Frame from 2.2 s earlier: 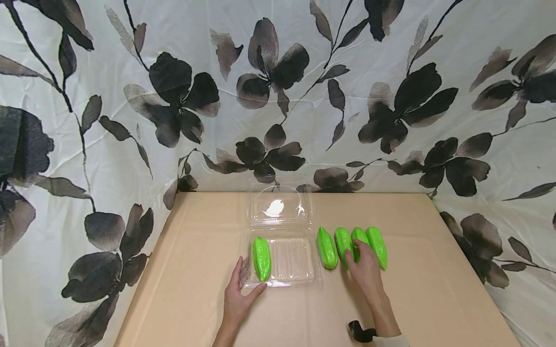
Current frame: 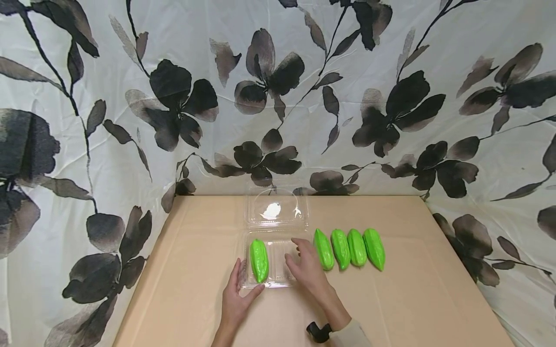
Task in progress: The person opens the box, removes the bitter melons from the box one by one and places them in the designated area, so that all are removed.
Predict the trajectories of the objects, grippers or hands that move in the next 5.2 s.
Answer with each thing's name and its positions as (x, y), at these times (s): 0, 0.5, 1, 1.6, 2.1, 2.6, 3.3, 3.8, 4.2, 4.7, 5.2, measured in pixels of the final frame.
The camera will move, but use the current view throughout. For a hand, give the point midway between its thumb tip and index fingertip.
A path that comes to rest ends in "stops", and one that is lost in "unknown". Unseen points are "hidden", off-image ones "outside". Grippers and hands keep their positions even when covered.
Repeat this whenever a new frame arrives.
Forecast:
green bitter melon: (259, 261) (259, 261) (259, 261) (259, 261) (258, 260) (264, 257) (273, 253) (276, 253) (280, 252) (286, 251) (292, 245)
right hand: (288, 249) (276, 254) (265, 257) (257, 259) (257, 258) (263, 256) (272, 253) (276, 253) (280, 254) (286, 251) (292, 246)

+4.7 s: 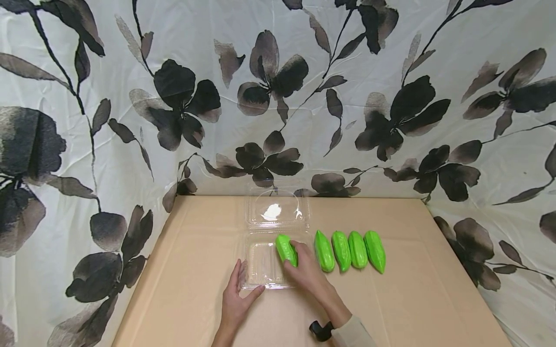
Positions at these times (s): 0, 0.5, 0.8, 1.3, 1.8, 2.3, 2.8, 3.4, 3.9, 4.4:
green bitter melon: (287, 253) (293, 247) (300, 244) (318, 242) (340, 240) (355, 241) (368, 243) (366, 246) stops
right hand: (287, 253) (293, 248) (301, 245) (320, 243) (343, 241) (359, 242) (372, 244) (370, 248) stops

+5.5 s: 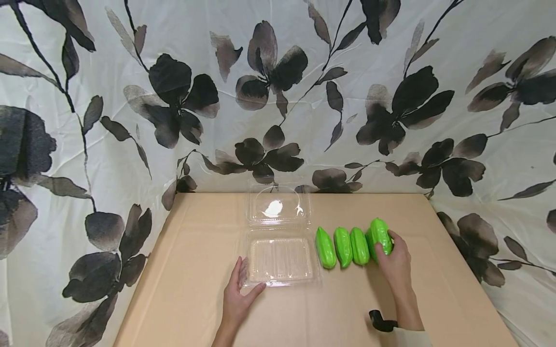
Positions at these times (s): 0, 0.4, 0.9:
green bitter melon: (381, 238) (389, 238) (396, 241)
right hand: (386, 239) (395, 239) (402, 244)

